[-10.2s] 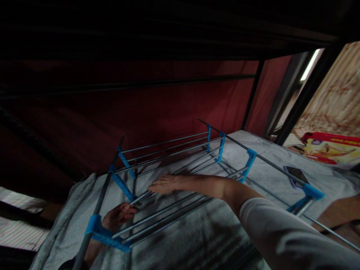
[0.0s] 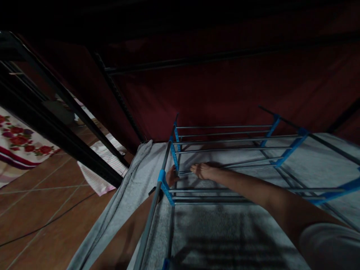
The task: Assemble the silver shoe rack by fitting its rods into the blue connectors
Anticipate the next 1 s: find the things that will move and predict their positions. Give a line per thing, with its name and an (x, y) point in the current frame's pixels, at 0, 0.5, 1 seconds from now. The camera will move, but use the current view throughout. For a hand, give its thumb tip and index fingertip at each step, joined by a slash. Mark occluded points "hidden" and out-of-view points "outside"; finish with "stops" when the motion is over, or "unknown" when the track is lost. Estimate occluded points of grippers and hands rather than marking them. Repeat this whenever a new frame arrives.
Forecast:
right hand: (196, 174)/(192, 174) (193, 167)/(190, 166) (185, 166)/(179, 163)

